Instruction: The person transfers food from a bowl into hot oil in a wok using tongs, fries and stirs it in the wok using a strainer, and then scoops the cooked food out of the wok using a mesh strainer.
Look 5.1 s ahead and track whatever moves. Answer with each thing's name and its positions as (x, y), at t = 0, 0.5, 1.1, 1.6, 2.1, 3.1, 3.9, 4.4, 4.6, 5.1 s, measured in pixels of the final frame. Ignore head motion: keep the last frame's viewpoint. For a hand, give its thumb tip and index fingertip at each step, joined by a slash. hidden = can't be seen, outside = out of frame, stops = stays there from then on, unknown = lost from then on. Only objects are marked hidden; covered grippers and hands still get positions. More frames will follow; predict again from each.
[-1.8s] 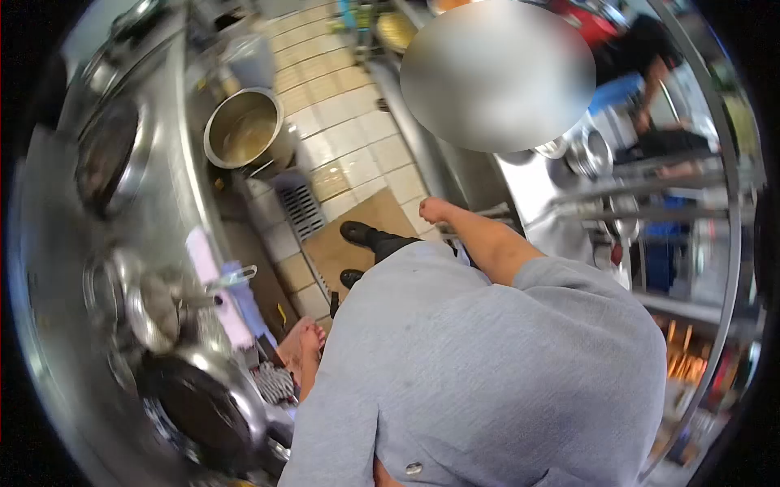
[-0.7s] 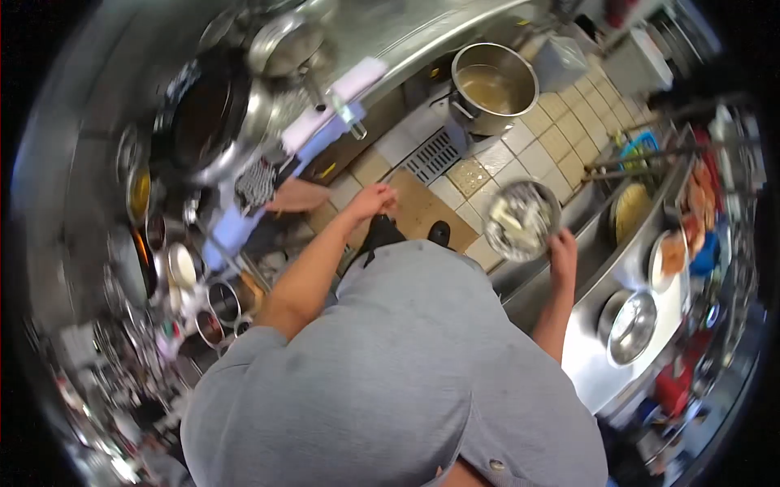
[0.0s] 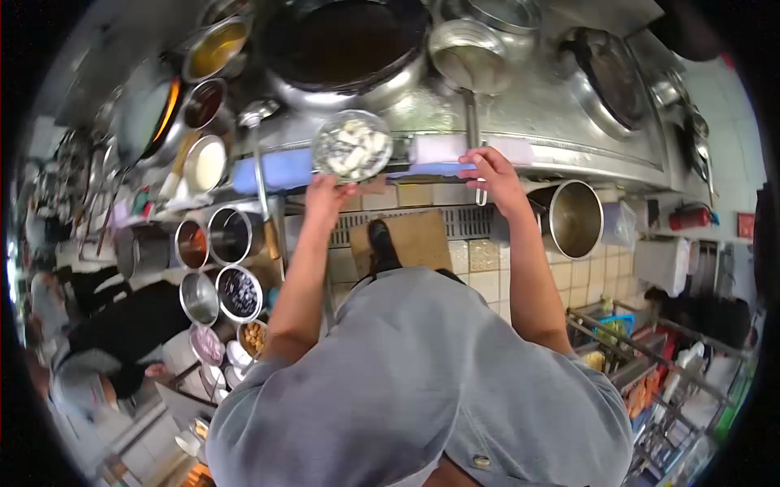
small steel bowl: (352, 146) (353, 143) (353, 143) (353, 143) (353, 143) (352, 141) (288, 65) (319, 46) (319, 40) (293, 33)
long metal tongs: hidden (536, 194) (542, 193) (551, 186) (501, 167) (330, 124) outside (392, 20) (382, 25) (378, 7)
batch of battered eggplant pieces: (355, 146) (353, 145) (353, 145) (353, 145) (353, 145) (354, 138) (287, 63) (322, 45) (328, 36) (330, 31)
left hand: (332, 180)/(334, 175) (327, 223)/(328, 226) (389, 268)/(385, 267) (416, 260)/(408, 258) (410, 261)/(422, 267) (385, 151)/(383, 145) (245, 67)/(251, 77) (295, 33)/(294, 39) (302, 27)/(306, 30) (280, 26)/(277, 28)
right hand: (474, 157)/(468, 156) (561, 241)/(564, 237) (540, 206)/(540, 212) (585, 204)/(592, 204) (474, 243)/(475, 239) (419, 168)/(410, 136) outside (444, 25)/(434, 0) (429, 39)/(427, 17) (421, 25)/(435, 16)

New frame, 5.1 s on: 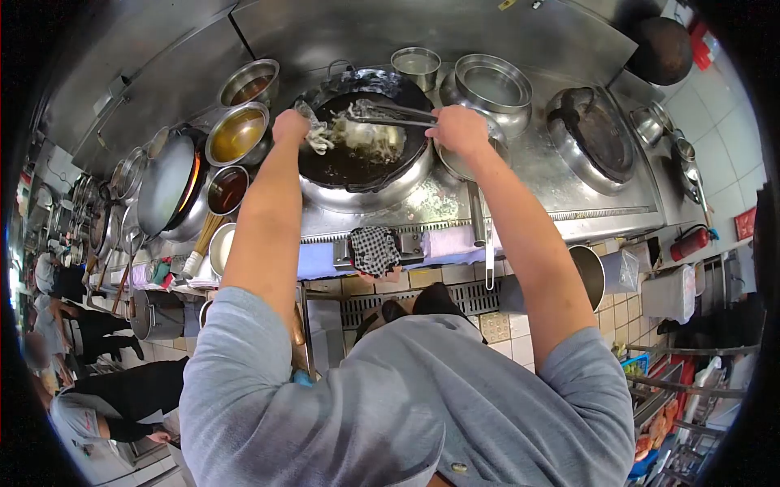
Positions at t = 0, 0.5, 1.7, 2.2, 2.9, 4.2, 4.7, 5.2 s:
small steel bowl: (310, 125) (320, 123) (316, 122) (303, 117) (313, 98) (293, 105) (334, 109) (383, 117)
long metal tongs: (392, 114) (360, 120) (361, 115) (369, 110) (354, 112) (403, 108) (411, 124) (453, 168)
batch of battered eggplant pieces: (347, 133) (347, 138) (362, 141) stops
left hand: (302, 125)/(299, 126) (307, 117)/(303, 122) (300, 117)/(295, 126) (289, 115)/(282, 124) (289, 108)/(290, 116) (277, 113)/(279, 124) (324, 124)/(325, 125) (360, 130)/(361, 129)
right hand: (431, 133)/(443, 122) (403, 113)/(402, 112) (411, 111)/(405, 110) (422, 118)/(421, 110) (402, 125)/(404, 111) (439, 144)/(446, 128) (455, 171)/(460, 148) (486, 219)/(494, 195)

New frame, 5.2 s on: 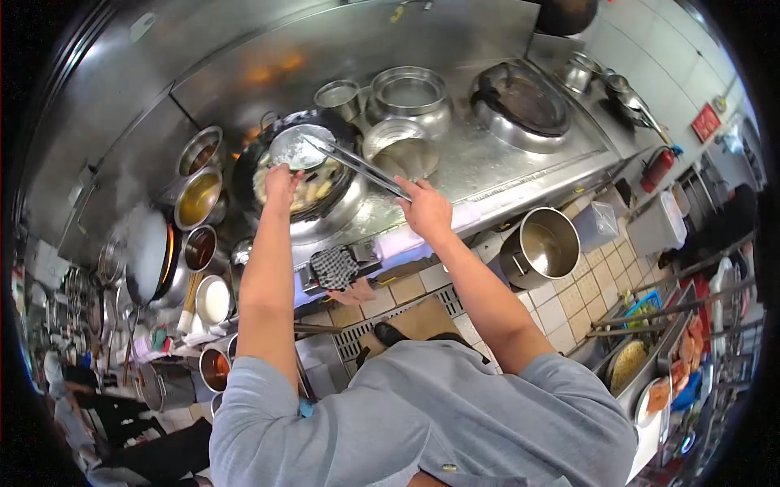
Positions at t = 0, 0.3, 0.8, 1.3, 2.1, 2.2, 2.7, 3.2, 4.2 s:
small steel bowl: (302, 147) (417, 135) (595, 345) (620, 452) (620, 452) (620, 452) hidden hidden hidden
long metal tongs: (358, 167) (494, 212) (583, 398) (586, 405) (561, 357) (558, 354) (582, 255) (444, 100) (322, 125)
orange cloth: (353, 293) (353, 293) (353, 293) (353, 293) (353, 293) (353, 293) (352, 295) (359, 333) (355, 322)
left hand: (287, 164)/(287, 163) (384, 157)/(390, 154) (592, 351)/(591, 352) (607, 462)/(605, 462) (381, 328)/(379, 332) (355, 336)/(356, 341) (338, 294)/(344, 294) (379, 377)/(372, 374) (362, 374)/(368, 381)
right hand: (402, 200)/(402, 178) (512, 262)/(524, 240) (563, 412)/(571, 410) (547, 428)/(559, 427) (545, 379)/(546, 380) (549, 376)/(552, 378) (584, 299)/(589, 299) (473, 118)/(477, 114) (346, 103)/(347, 94)

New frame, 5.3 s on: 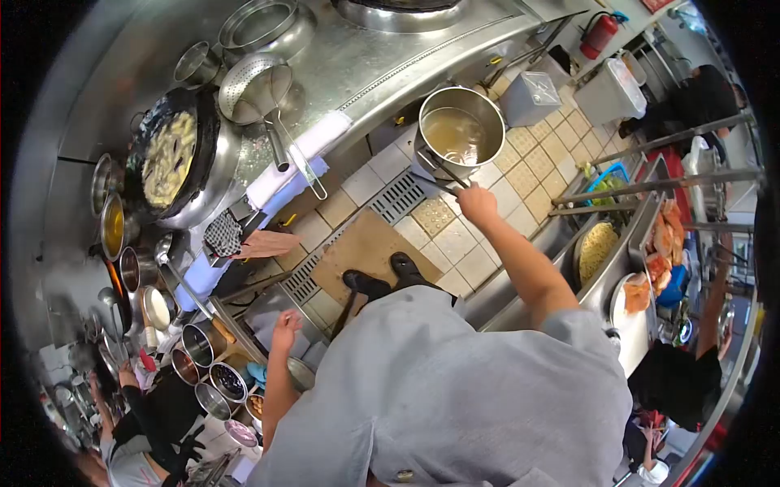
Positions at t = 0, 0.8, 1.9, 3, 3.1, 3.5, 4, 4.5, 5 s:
long metal tongs: (441, 174) (417, 174) hidden hidden hidden hidden hidden hidden hidden
wire mesh strainer: (263, 95) (263, 95) (152, 192) (166, 136) (161, 148) (154, 163) (160, 121) (177, 97) (248, 88)
batch of battered eggplant pieces: (169, 158) (169, 158) (169, 158) (160, 174) (157, 179) (148, 191) (157, 176) stops
left hand: (293, 315)/(296, 313) (333, 378)/(335, 376) (318, 369)/(319, 366) (344, 381)/(348, 378) (352, 382)/(357, 380) (342, 378)/(346, 379) (316, 362)/(317, 366) (303, 349)/(305, 348) (311, 359)/(311, 356)
right hand: (461, 198)/(460, 192) (329, 174)/(330, 174) (174, 198)/(167, 197) (192, 165)/(189, 165) (183, 181)/(181, 181) (182, 195)/(180, 194) (198, 180)/(196, 169) (220, 157)/(216, 149) (273, 147)/(270, 135)

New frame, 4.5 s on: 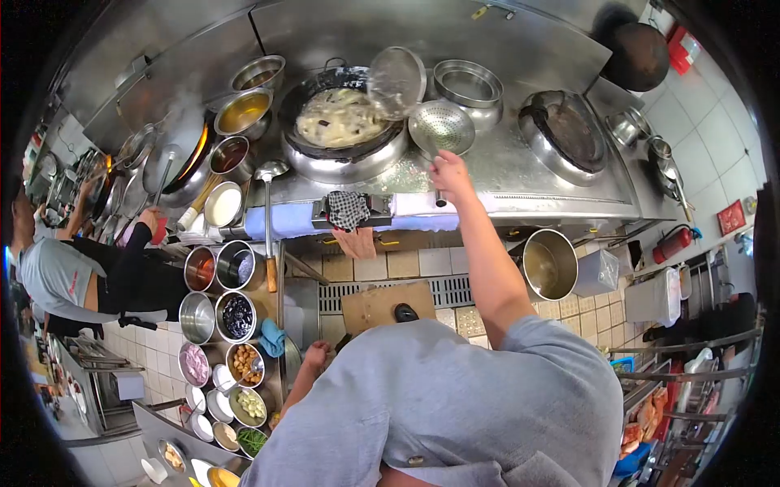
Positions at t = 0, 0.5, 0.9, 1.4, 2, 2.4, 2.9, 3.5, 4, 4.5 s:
wire mesh strainer: (396, 83) (438, 126) (374, 68) (333, 114) (336, 89) (358, 82) (386, 81) (439, 110) (374, 56) (354, 76)
batch of battered eggplant pieces: (340, 118) (340, 118) (340, 118) (324, 117) (336, 116) stops
left hand: (329, 345)/(330, 346) (322, 359)/(324, 356) (319, 364)/(320, 361) (331, 376)/(334, 379) (328, 371)/(331, 373) (329, 367)/(333, 370) (334, 380)/(332, 380) (330, 385)/(329, 382) (319, 376)/(321, 375) (329, 409)/(333, 408)
right hand: (436, 160)/(432, 151) (459, 186)/(460, 176) (423, 105)/(422, 101) (384, 146)/(385, 146) (391, 134)/(389, 126) (411, 137)/(407, 130) (430, 142)/(427, 136) (455, 180)/(461, 163) (417, 89)/(418, 88) (414, 105)/(416, 105)

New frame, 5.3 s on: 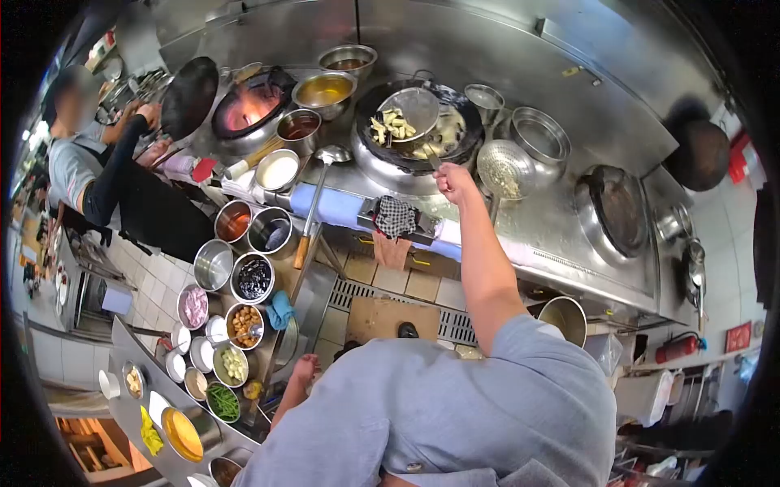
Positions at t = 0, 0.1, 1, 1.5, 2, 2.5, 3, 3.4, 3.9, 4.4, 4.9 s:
wire mesh strainer: (408, 114) (416, 106) (470, 112) (524, 117) (510, 123) (458, 118) (414, 133) (439, 106) (471, 101) (532, 138) (505, 153)
batch of battered eggplant pieces: (397, 127) (407, 132) (417, 128) (417, 128) (417, 128) (417, 128) (406, 124) (411, 122) (418, 126) stops
left hand: (313, 356)/(315, 356) (316, 351)/(317, 351) (334, 336)/(334, 338) (343, 321)/(343, 322) (310, 257)/(302, 234) (301, 273)/(294, 255) stops
right hand: (440, 168)/(438, 168) (447, 174)/(446, 172) (496, 189)/(496, 183) (540, 202)/(539, 195) (515, 218)/(520, 205) (435, 171)/(433, 167) (423, 174)/(423, 173) (463, 176)/(461, 171) (488, 177)/(485, 173) (529, 220)/(528, 213) (511, 227)/(516, 218)

